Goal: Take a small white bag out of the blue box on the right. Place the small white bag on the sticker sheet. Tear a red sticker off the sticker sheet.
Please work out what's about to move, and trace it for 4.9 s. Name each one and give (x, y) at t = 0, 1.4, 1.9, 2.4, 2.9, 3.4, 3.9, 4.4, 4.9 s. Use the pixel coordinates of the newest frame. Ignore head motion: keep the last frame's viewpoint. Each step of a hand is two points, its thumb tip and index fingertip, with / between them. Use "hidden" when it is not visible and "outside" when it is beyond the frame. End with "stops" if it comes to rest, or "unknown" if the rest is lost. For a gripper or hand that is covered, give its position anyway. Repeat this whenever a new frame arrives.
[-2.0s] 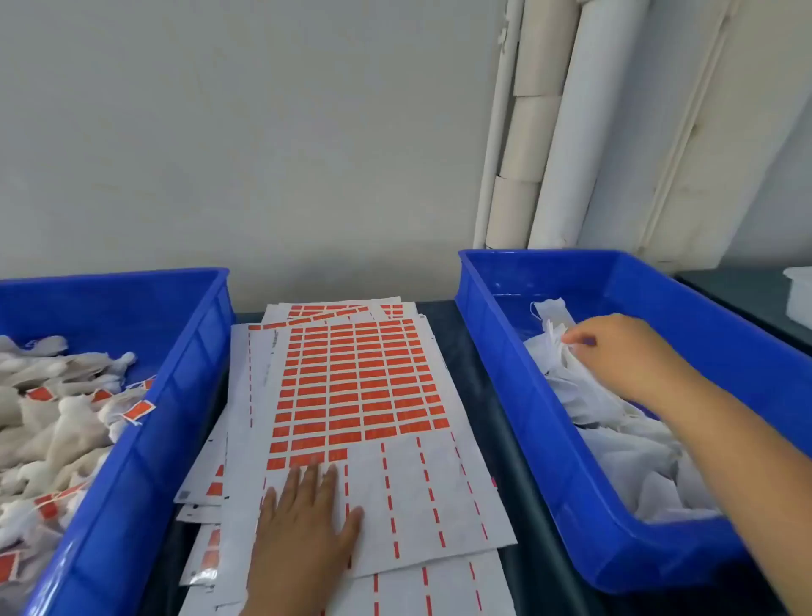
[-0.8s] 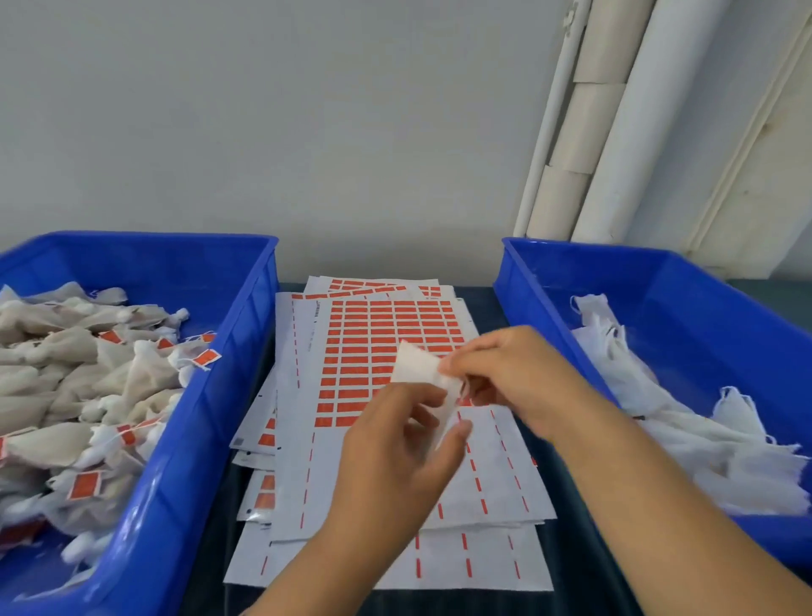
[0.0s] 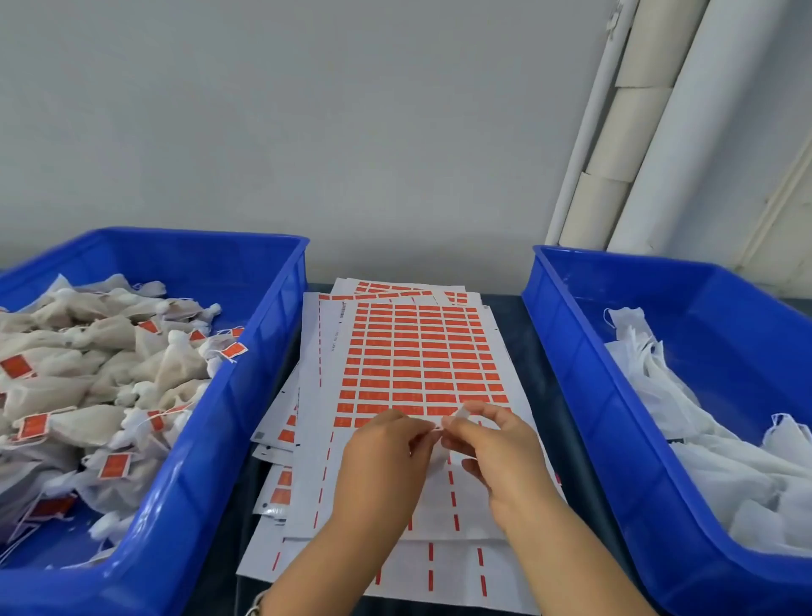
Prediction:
small white drawstring bag: (454, 428) (454, 423) (436, 415) (433, 444) (420, 452) (420, 453) (415, 458) (424, 453) (428, 449)
left hand: (438, 421)/(439, 410) (425, 339)/(430, 335) (371, 341)/(370, 336) (424, 420)/(425, 422) (406, 404)/(415, 411) (407, 406)/(413, 413) (398, 410)/(408, 417) (399, 428)/(409, 433) (408, 423)/(410, 424)
right hand: (444, 408)/(462, 397) (444, 387)/(443, 382) (416, 399)/(407, 408) (413, 420)/(407, 418) (404, 428)/(407, 425) (403, 434)/(407, 431) (400, 434)/(404, 426) (407, 431)/(418, 429) (416, 422)/(416, 423)

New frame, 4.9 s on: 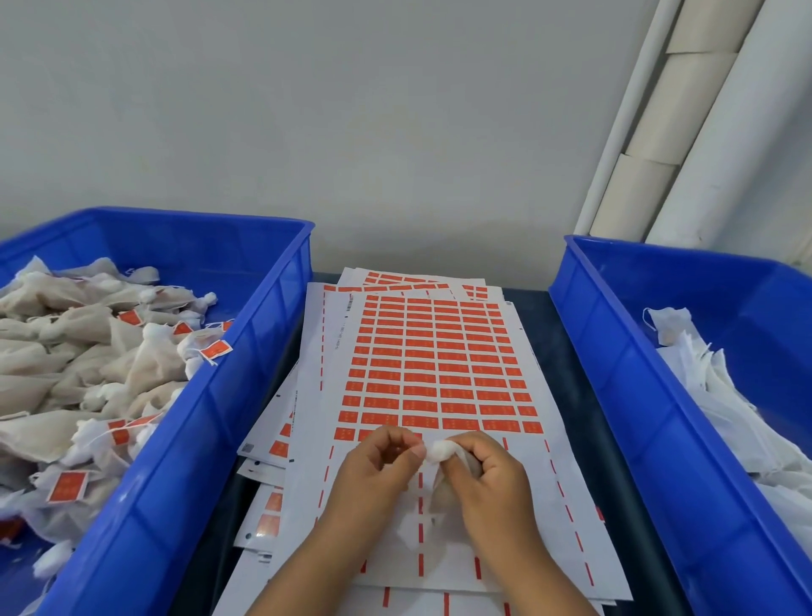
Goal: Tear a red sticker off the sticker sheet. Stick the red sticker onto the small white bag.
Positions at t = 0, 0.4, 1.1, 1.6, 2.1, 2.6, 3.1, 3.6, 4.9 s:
small white drawstring bag: (445, 475) (434, 482) (451, 490) (451, 491) (425, 536) (441, 473) (444, 476) stops
red sticker: (406, 437) (406, 437) (406, 437) (406, 437) (406, 437) (406, 437) (406, 437) (416, 440) (373, 408)
left hand: (421, 441)/(424, 442) (416, 435)/(427, 441) (439, 463)/(437, 439) (415, 438)/(408, 430) (397, 383)/(400, 375) (418, 450)/(415, 430) (393, 428)/(385, 401) (430, 445)/(420, 406) (383, 389)/(381, 398)
right hand: (432, 441)/(431, 442) (422, 447)/(409, 444) (437, 455)/(417, 449) (429, 456)/(423, 451) (415, 502)/(397, 479) (434, 415)/(430, 406) (450, 415)/(447, 401) (455, 420)/(452, 398) (449, 413)/(453, 407)

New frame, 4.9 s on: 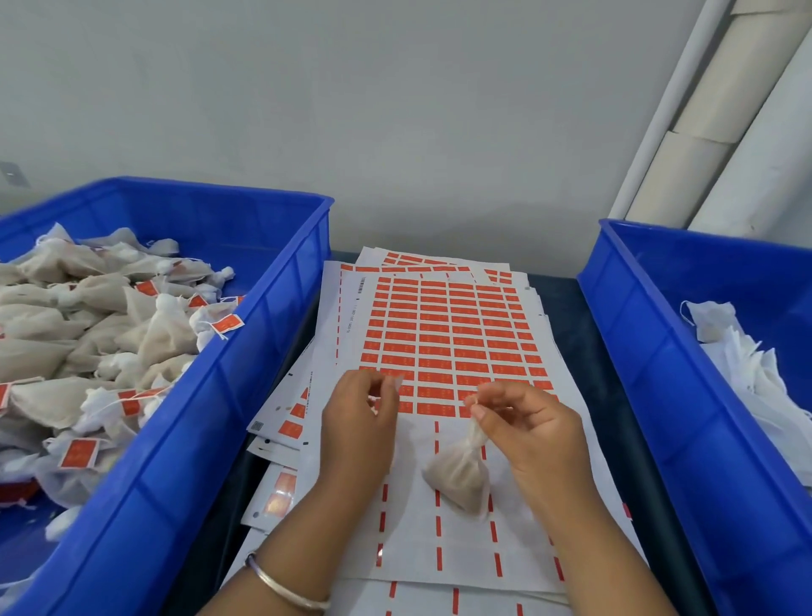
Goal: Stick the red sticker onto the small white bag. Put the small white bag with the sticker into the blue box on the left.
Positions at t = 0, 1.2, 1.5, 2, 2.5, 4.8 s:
red sticker: (387, 391) (486, 409) (488, 409) (480, 411) (482, 419) hidden
left hand: (398, 372)/(395, 382) (455, 380)/(481, 398) (468, 385)/(488, 406) (486, 399)/(493, 413) (480, 401)/(491, 414) outside
right hand: (467, 402)/(472, 396) (492, 393)/(511, 395) (495, 393)/(518, 399) (489, 398)/(511, 401) (479, 400)/(500, 377) outside

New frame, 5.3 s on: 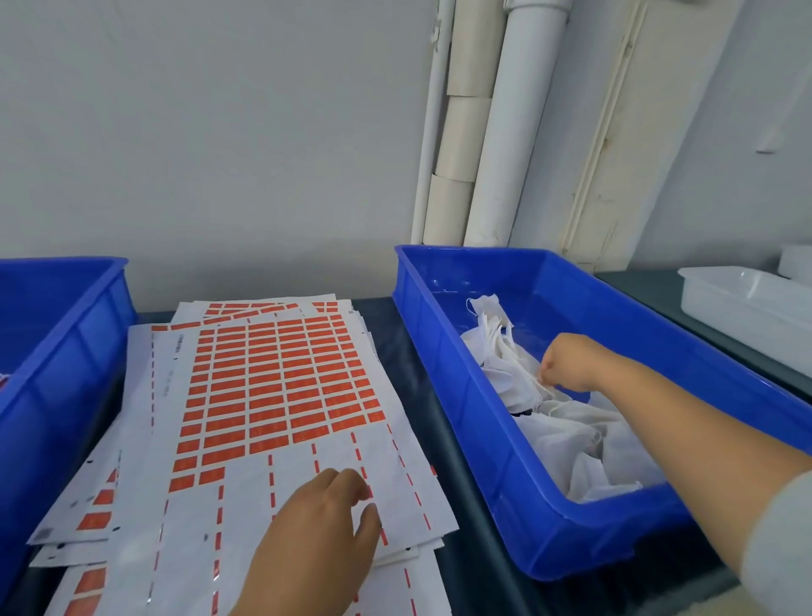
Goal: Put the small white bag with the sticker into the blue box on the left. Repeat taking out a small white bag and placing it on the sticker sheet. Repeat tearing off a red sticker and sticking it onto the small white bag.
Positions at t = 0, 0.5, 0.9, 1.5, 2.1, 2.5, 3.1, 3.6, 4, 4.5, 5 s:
small white drawstring bag: (548, 387) (481, 285) (268, 381) (285, 471) (282, 486) (298, 455) (310, 457) (297, 467) (302, 462) (306, 454) (311, 473)
left hand: (391, 480)/(381, 470) (366, 432)/(363, 436) (324, 401)/(292, 402) (266, 440)/(279, 428) (203, 396)/(204, 395) (202, 405)/(198, 404) (300, 432)/(314, 424) (282, 433)/(293, 435) (289, 445)/(299, 451) (298, 438)/(294, 441) (292, 435)/(280, 438)
right hand: (553, 379)/(560, 383) (494, 249)/(493, 261) (278, 393)/(271, 397) (281, 451)/(276, 428) (260, 444)/(259, 455) (266, 446)/(264, 463) (279, 464)/(269, 437) (280, 463)/(279, 453) (291, 455)/(298, 452) (294, 430)/(290, 436) (298, 443)/(282, 431)

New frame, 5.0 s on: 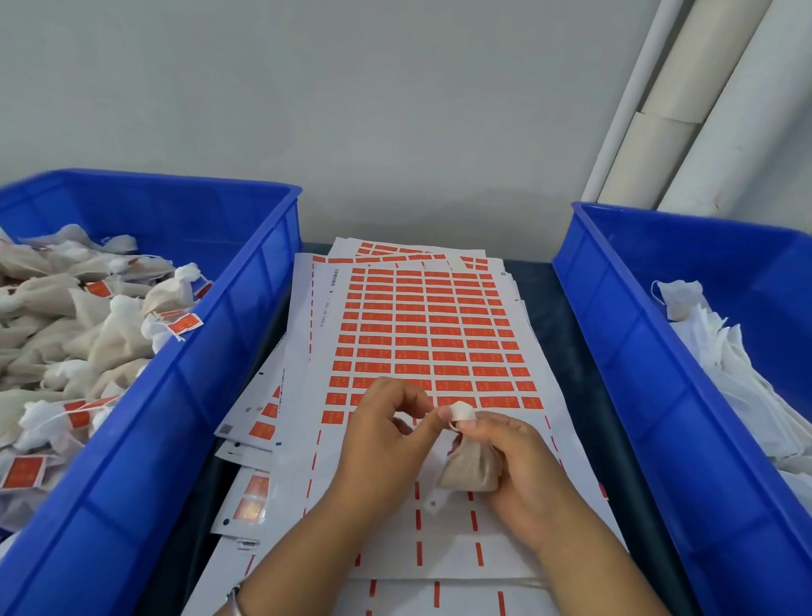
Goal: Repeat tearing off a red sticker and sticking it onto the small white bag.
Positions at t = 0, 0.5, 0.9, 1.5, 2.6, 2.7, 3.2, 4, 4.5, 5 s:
small white drawstring bag: (468, 455) (469, 451) (456, 454) (395, 456) (412, 474) (410, 475) (407, 481) (410, 475) (428, 478) (427, 474)
red sticker: (343, 417) (343, 417) hidden hidden (347, 417) (347, 417) (350, 413) (301, 375) (442, 381) (446, 396)
left hand: (450, 404)/(439, 405) (455, 435)/(448, 418) (426, 403)/(422, 387) (404, 373)/(406, 366) (380, 424)/(373, 402) (379, 422)/(372, 399) (366, 413)/(367, 401) (298, 359)/(307, 365) (426, 373)/(453, 382) (421, 380)/(450, 394)
right hand: (459, 418)/(441, 397) (454, 410)/(441, 399) (435, 421)/(437, 416) (408, 400)/(382, 424) (404, 395)/(397, 389) (404, 396)/(396, 390) (398, 403)/(393, 399) (413, 405)/(409, 388) (427, 402)/(437, 399) (450, 381)/(445, 386)

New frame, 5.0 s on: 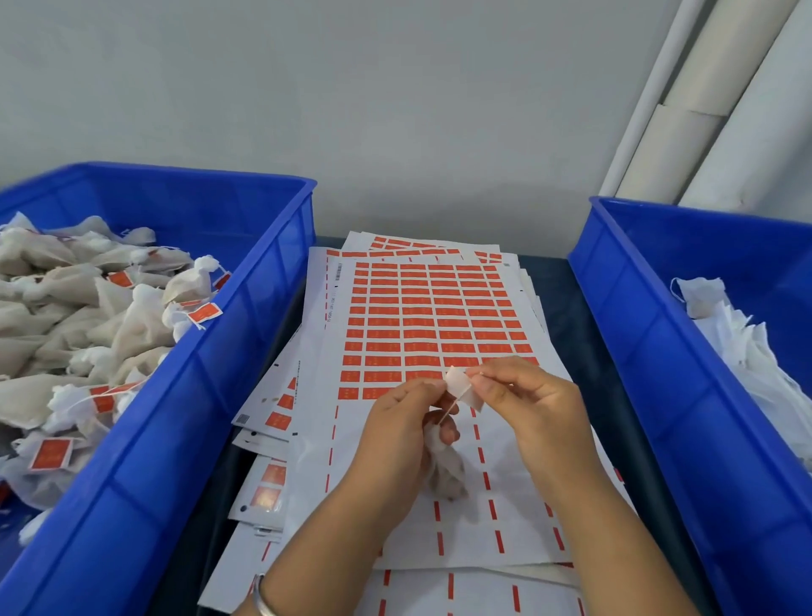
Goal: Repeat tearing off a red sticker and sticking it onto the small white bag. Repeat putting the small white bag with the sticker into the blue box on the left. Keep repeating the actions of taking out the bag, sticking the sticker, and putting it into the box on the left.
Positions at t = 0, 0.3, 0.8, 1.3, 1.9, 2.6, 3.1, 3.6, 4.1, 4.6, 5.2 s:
small white drawstring bag: (444, 465) (441, 466) (437, 453) (432, 457) (426, 461) (93, 265) (88, 325) (110, 318) stops
red sticker: (463, 387) (465, 390) (479, 401) (471, 393) (465, 393) (100, 111) (112, 235) (87, 327) stops
small white drawstring bag: hidden hidden hidden hidden hidden hidden hidden hidden outside outside (473, 435)
left hand: (436, 372)/(465, 387) (435, 368)/(462, 376) (471, 394)/(479, 397) (466, 402)/(480, 401) (469, 387)/(468, 390) (167, 133)/(152, 145) (122, 232)/(125, 253) (488, 419)/(493, 401) (518, 490)/(511, 450) (527, 481)/(520, 443) (500, 425)/(481, 407)
right hand: (466, 373)/(462, 378) (481, 380)/(477, 371) (485, 372)/(484, 355) (468, 389)/(472, 356) (458, 392)/(499, 313) (395, 409)/(402, 377) (392, 448)/(383, 430) (587, 425)/(580, 411) outside outside (487, 392)/(459, 395)

